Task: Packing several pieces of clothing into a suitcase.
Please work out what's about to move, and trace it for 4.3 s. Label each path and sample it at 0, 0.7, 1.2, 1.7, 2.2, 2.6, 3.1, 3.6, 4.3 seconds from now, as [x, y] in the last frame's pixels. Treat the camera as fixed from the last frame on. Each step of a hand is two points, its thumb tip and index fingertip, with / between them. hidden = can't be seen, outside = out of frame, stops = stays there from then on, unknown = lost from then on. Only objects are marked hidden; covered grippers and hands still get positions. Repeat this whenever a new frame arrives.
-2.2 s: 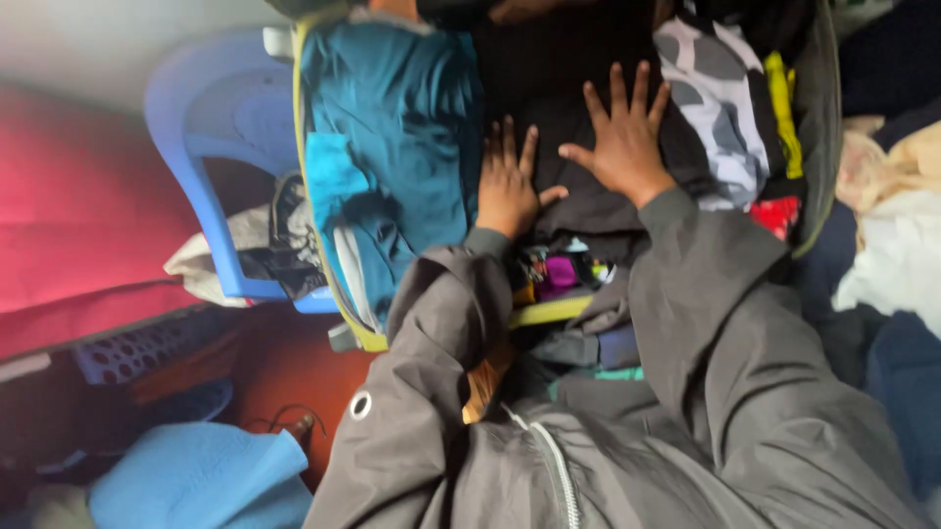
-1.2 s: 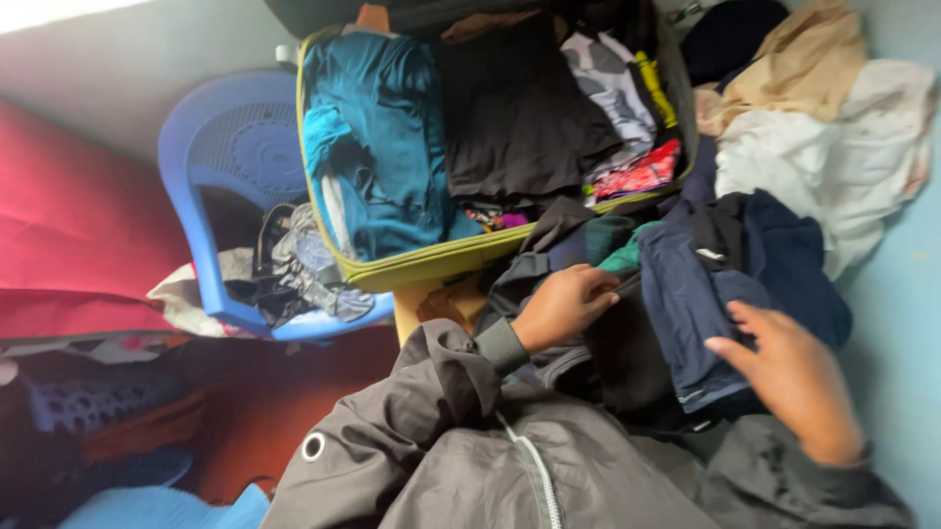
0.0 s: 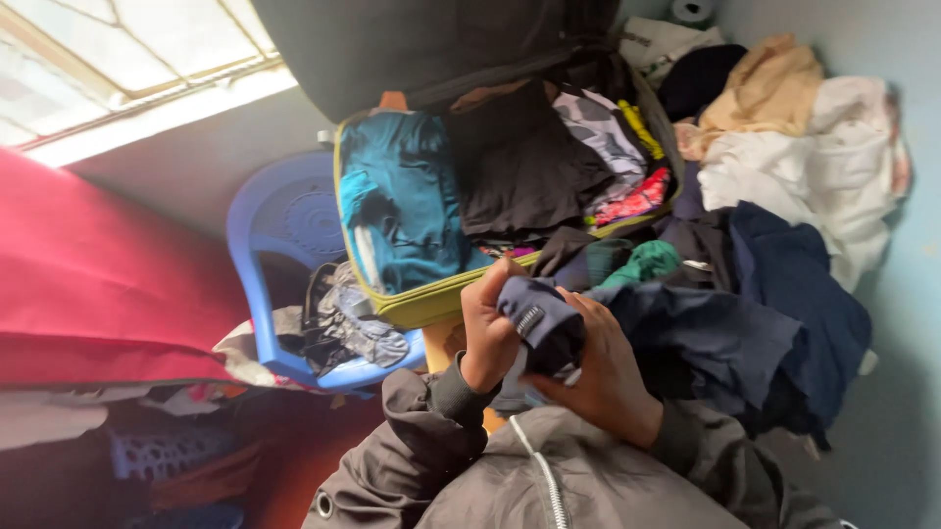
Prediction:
small slate-blue garment: [566, 319] [486, 281] [503, 291] [490, 299] [506, 281] [502, 281] [414, 351] [342, 309] [358, 310]
left hand: [539, 304]/[524, 290] [397, 268]/[439, 273] [441, 294]/[456, 285] [406, 273]/[423, 259] [470, 319]/[429, 254] [426, 338]/[407, 322] [303, 383]/[294, 379] [329, 313]/[325, 305] [608, 329]/[604, 321]
right hand: [533, 382]/[571, 299] [516, 292]/[462, 311] [518, 265]/[496, 269] [503, 290]/[477, 299] [493, 296]/[473, 270] [459, 319]/[452, 307] [362, 362]/[353, 352] [388, 293]/[378, 292] [725, 302]/[774, 273]

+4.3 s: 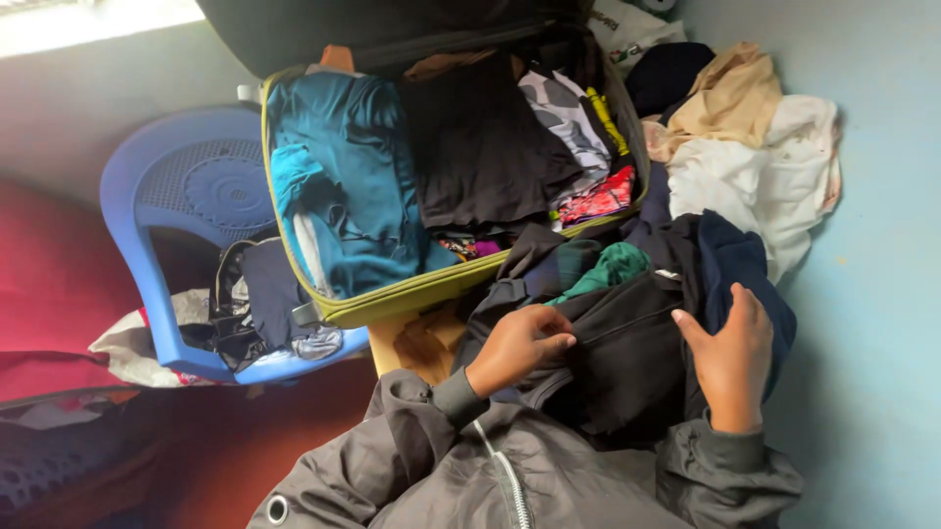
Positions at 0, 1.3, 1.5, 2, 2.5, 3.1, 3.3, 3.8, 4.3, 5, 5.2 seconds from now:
navy fringed scarf: [743, 279] [546, 289] [573, 302] [571, 300] [583, 245] [531, 66] [454, 130] [454, 130] hidden hidden hidden
charcoal garment with ties: [625, 353] [534, 386] [507, 378] [476, 349] [487, 318] [448, 298] [421, 308] [386, 269] [448, 159] [445, 92] [458, 115]
left hand: [570, 341]/[564, 330] [528, 291]/[551, 279] [522, 292]/[544, 283] [465, 295]/[490, 290] [418, 273]/[447, 268] [356, 226]/[392, 221] [318, 244]/[357, 237] [326, 292]/[363, 285] [362, 139]/[399, 141] [455, 142]/[435, 108] [466, 146]/[448, 115]
right hand: [677, 312]/[723, 285] [606, 358]/[605, 322] [545, 376]/[559, 311] [506, 323]/[521, 268] [607, 251]/[586, 230] [494, 85]/[489, 73] [429, 152]/[419, 147] [498, 295]/[472, 276] [533, 226]/[514, 210] [463, 180]/[462, 127] [456, 185]/[461, 137]

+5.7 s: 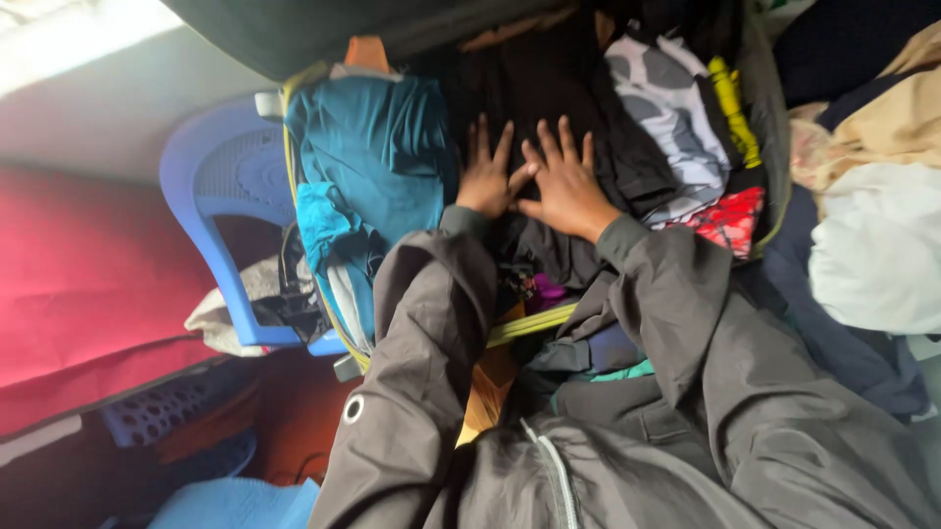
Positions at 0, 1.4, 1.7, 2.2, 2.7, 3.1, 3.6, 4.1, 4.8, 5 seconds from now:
charcoal garment with ties: [544, 140] [505, 333] [505, 333] [505, 333] [505, 333] hidden hidden hidden hidden hidden
black sweater with white tag: [617, 411] [710, 408] [703, 407] [762, 446] outside [627, 332] [506, 126] [493, 109] [487, 128] [487, 128]
left hand: [533, 171]/[507, 125] [662, 427]/[622, 375] [680, 422]/[647, 367] outside/[722, 445] outside outside [444, 182]/[373, 134] [499, 220]/[442, 168] [601, 393]/[597, 374] [660, 460]/[663, 427]
right hand: [515, 209]/[525, 145] [767, 431]/[789, 410] [784, 431]/[771, 400] [814, 486]/[839, 430] outside [681, 462]/[703, 423] [541, 121]/[565, 67] [513, 174]/[519, 124] [772, 369]/[760, 320] [771, 401]/[800, 356]

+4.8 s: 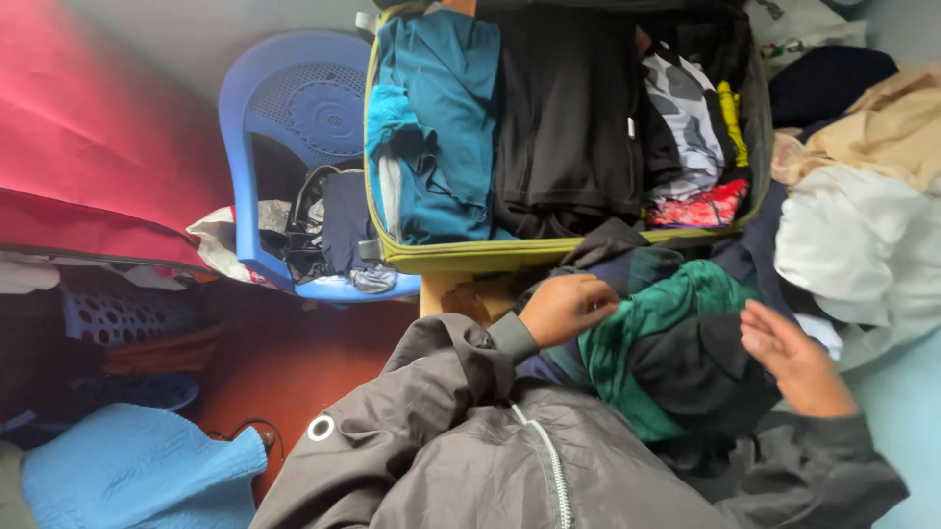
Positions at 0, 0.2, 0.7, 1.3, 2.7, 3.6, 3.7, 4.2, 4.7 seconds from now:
small black garment: [698, 367] [698, 367] [722, 398] [673, 394] [233, 208] [321, 240] stops
green garment: [647, 331] [647, 331] [647, 331] [647, 331] [647, 331] [647, 331] [647, 331] [652, 355] [681, 372]
left hand: [613, 312]/[613, 297] [653, 370]/[660, 345] [677, 359]/[670, 332] [631, 308]/[643, 314] [242, 275]/[245, 259] [556, 370]/[557, 352] [589, 375]/[582, 341] [634, 355]/[604, 306] [663, 450]/[689, 419]
right hand: [746, 339]/[741, 306] [734, 392]/[763, 362] [677, 417]/[727, 381] [686, 388]/[703, 357] [298, 242]/[281, 233] [619, 357]/[629, 335] [665, 360]/[685, 335] [708, 364]/[730, 327] [725, 383]/[720, 298]

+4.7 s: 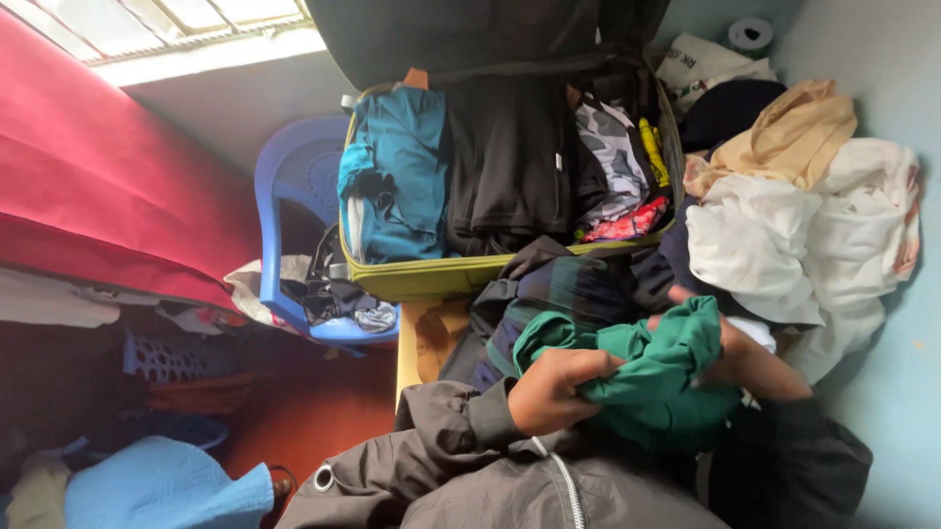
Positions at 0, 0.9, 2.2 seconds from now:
green garment: [647, 370] [566, 11] [527, 213]
left hand: [598, 405]/[616, 373] outside [469, 216]/[434, 192]
right hand: [681, 373]/[671, 296] outside [544, 209]/[576, 181]

